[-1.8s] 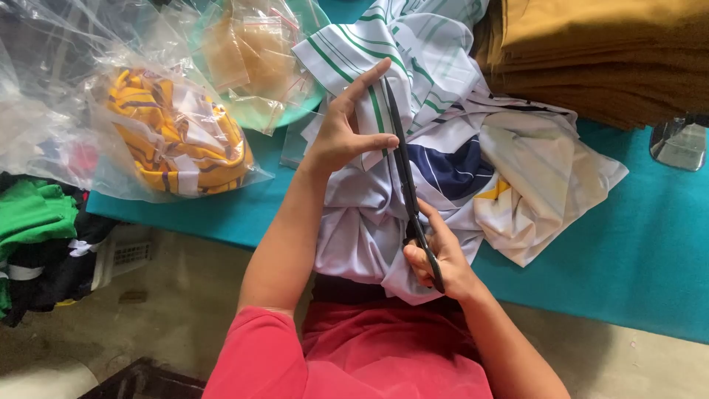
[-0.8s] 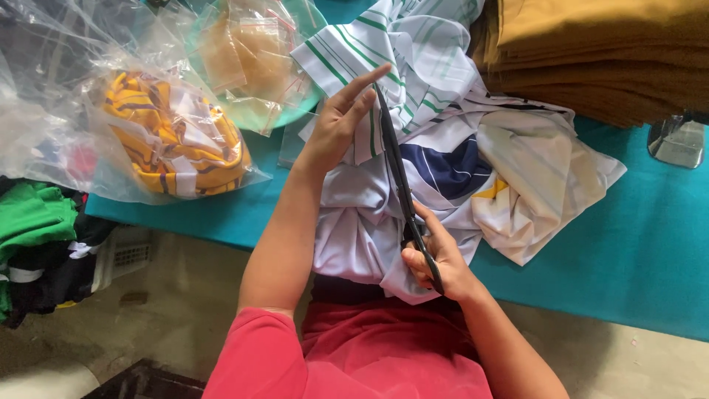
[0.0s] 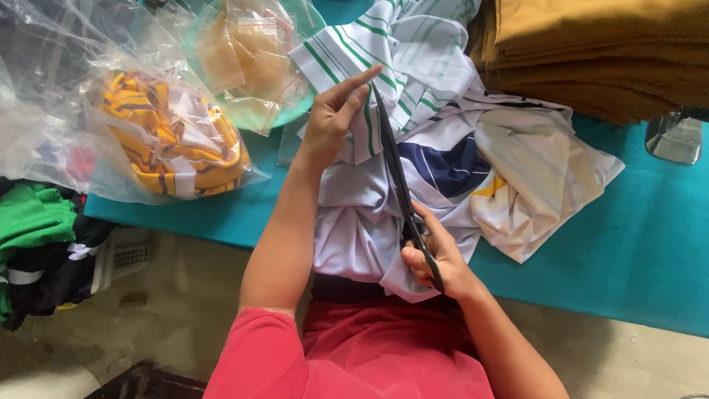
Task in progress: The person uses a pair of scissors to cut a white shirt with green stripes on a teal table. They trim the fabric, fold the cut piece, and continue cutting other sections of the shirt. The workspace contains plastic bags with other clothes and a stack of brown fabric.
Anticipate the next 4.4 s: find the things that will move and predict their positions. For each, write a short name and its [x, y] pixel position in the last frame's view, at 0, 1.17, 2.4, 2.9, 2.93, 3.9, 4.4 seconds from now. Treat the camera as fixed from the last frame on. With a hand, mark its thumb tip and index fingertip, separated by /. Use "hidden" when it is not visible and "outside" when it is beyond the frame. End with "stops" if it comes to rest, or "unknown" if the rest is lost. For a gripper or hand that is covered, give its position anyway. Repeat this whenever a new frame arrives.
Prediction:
black tailor scissors: [404, 199] [531, 81] hidden [679, 173] [680, 173] [685, 152] outside
white shirt with green stripes: [395, 67] [423, 110] [576, 149] [528, 157] [530, 155] [520, 174] [566, 129]
left hand: [365, 90]/[378, 68] [471, 193]/[476, 125] [444, 143]/[471, 140] [438, 133]/[463, 109] [444, 138]/[463, 106] [418, 158]/[444, 146] [440, 140]/[468, 137]
right hand: [405, 253]/[407, 201] [476, 132]/[524, 95] unknown

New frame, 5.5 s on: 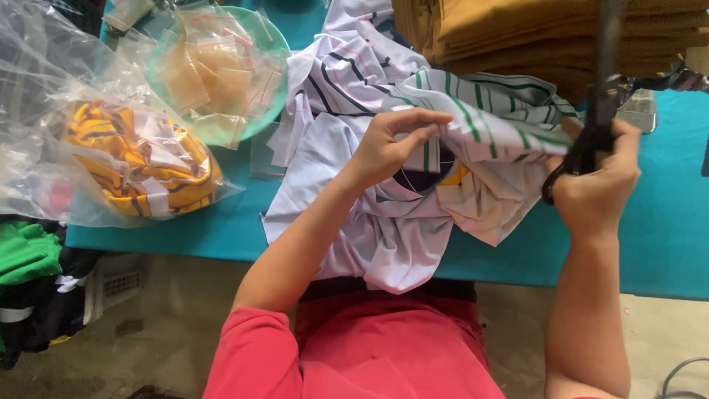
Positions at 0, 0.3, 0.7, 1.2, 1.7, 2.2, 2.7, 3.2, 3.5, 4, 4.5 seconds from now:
black tailor scissors: [602, 105] [573, 125] [613, 119] [584, 123] [571, 120] [589, 177] [453, 218] [451, 238] [442, 242] [431, 232] [421, 222]
white shirt with green stripes: [493, 116] [496, 125] [502, 135] [494, 136] [492, 136] [500, 142] [505, 138] [505, 145] [502, 145] [495, 142] [493, 142]
left hand: [434, 129]/[450, 119] [421, 133]/[444, 126] [442, 147]/[469, 127] [433, 157]/[464, 107] [428, 156]/[442, 122] [423, 154]/[430, 110] [421, 142]/[422, 106] [406, 133]/[423, 121] [415, 143]/[421, 107] [414, 161]/[413, 100] [414, 173]/[407, 98]
right hand: [554, 158]/[590, 125] [540, 179]/[576, 147] [562, 174]/[598, 137] [541, 177]/[573, 141] [534, 173]/[566, 140] [537, 232]/[573, 194] [458, 294]/[441, 243] [474, 318]/[443, 260] [469, 321]/[443, 267] [446, 301]/[423, 249] [423, 289]/[412, 236]

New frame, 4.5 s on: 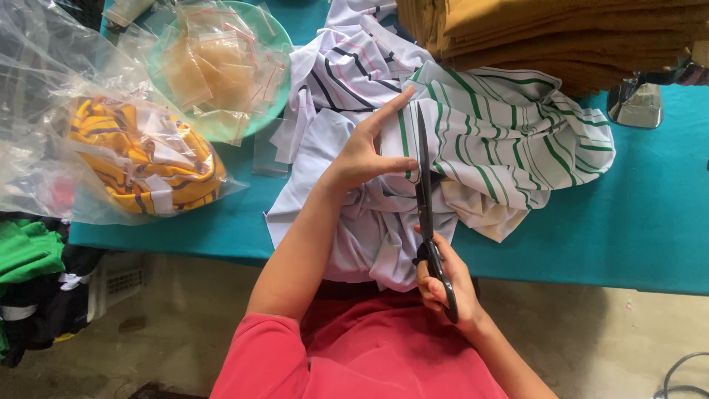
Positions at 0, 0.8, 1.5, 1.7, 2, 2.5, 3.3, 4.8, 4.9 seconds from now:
left hand: [419, 165]/[411, 90] [419, 169]/[412, 86] [409, 126]/[415, 96] [411, 131]/[413, 91] [412, 138]/[408, 87] [421, 165]/[411, 84] [416, 149]/[410, 87] [417, 164]/[405, 83] [417, 164]/[405, 82]
right hand: [428, 282]/[416, 229] [411, 271]/[414, 229] [413, 277]/[412, 231] [414, 280]/[411, 232] [416, 280]/[411, 233] [417, 278]/[411, 228] [408, 267]/[411, 226] stops

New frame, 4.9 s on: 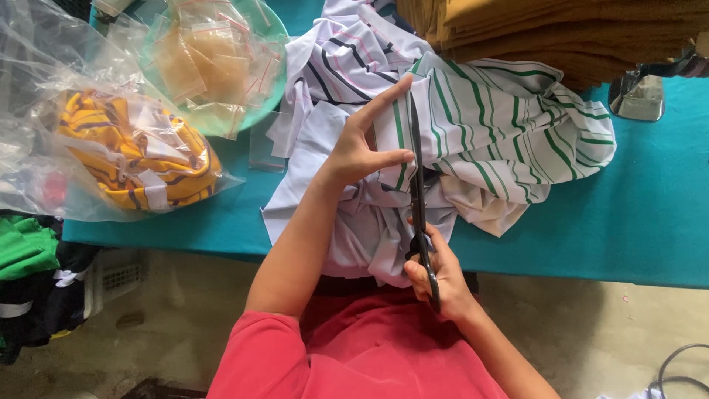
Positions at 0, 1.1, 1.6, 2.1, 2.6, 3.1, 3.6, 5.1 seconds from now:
black tailor scissors: [419, 204] [418, 205] [418, 201] [418, 200] [417, 200] [566, 165] [542, 163] [578, 205]
white shirt with green stripes: [498, 127] [497, 127] [497, 127] [496, 128] [496, 128] [489, 128] [484, 133] [500, 121]
left hand: [416, 159]/[405, 75] [415, 143]/[398, 69] [417, 153]/[393, 64] [417, 159]/[397, 68] [409, 136]/[398, 74] [383, 116]/[386, 80] [365, 149]/[365, 145] [456, 208]/[447, 96]
right hand: [406, 264]/[409, 222] [415, 267]/[408, 222] [416, 267]/[408, 221] [407, 260]/[408, 220] [412, 266]/[413, 220] [544, 219]/[579, 173] [550, 214]/[566, 181] [414, 175]/[413, 149]

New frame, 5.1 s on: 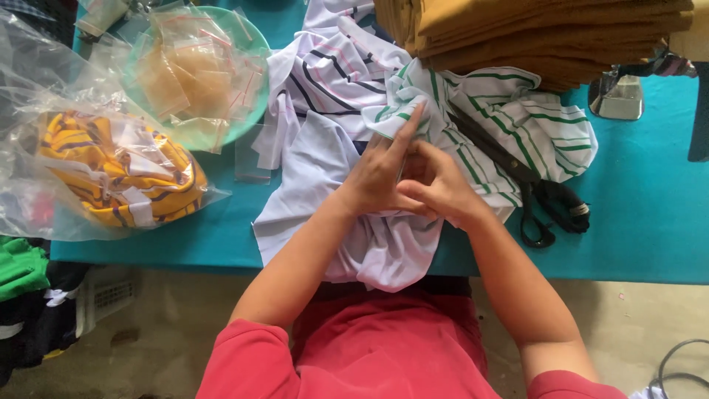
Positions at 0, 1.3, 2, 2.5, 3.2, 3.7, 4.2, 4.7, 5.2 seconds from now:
black tailor scissors: [521, 172] [521, 172] [521, 172] [512, 168] [535, 183] [496, 197] [369, 189] [362, 192] [362, 196]
white shirt with green stripes: [476, 127] [446, 119] [449, 129] [455, 138] [462, 140] [461, 140] [469, 139] stops
left hand: [440, 215]/[423, 106] [381, 135]/[394, 77] [381, 157]/[385, 120] [369, 133]/[374, 111] [365, 140]/[385, 136] [369, 131]/[387, 131] [352, 122]/[374, 146] [343, 122]/[354, 155] [351, 125]/[360, 158]
right hand: [396, 184]/[395, 157] [470, 128]/[452, 114] [459, 142]/[451, 137] [525, 192]/[531, 176] [534, 208]/[553, 178] [496, 206]/[477, 204] [369, 196]/[366, 209] [394, 211]/[381, 200] [383, 259]/[373, 216]

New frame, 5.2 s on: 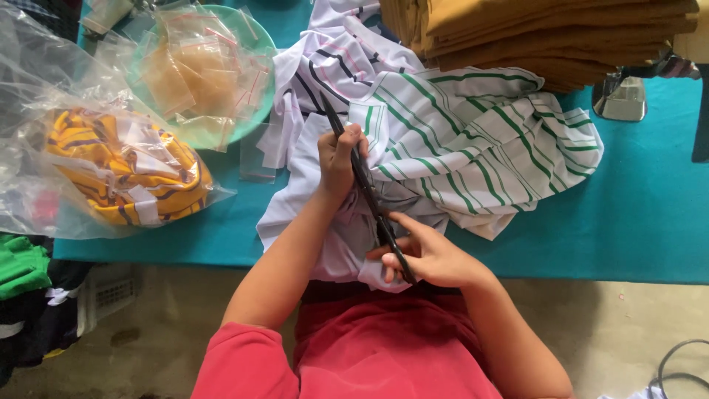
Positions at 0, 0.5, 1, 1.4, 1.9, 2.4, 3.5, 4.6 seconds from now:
black tailor scissors: [369, 194] [439, 206] [498, 136] [645, 105] [602, 163] [579, 241] [431, 248] [405, 216]
white shirt with green stripes: [476, 139] [479, 138] [468, 137] [487, 125] [491, 143] [485, 150] [486, 152] [482, 146]
left hand: [357, 123]/[366, 157] [332, 117]/[385, 126] [378, 139]/[380, 97] [369, 133]/[394, 129] [378, 161]/[403, 152] [386, 178]/[410, 154] [380, 142]/[385, 96] [393, 165]/[377, 88]
right hand: [388, 258]/[378, 215] [423, 241]/[429, 198] [519, 185]/[526, 147] [605, 146]/[645, 118] [548, 193]/[593, 171] [532, 305]/[541, 255] [467, 318]/[426, 261] [423, 279]/[406, 228]

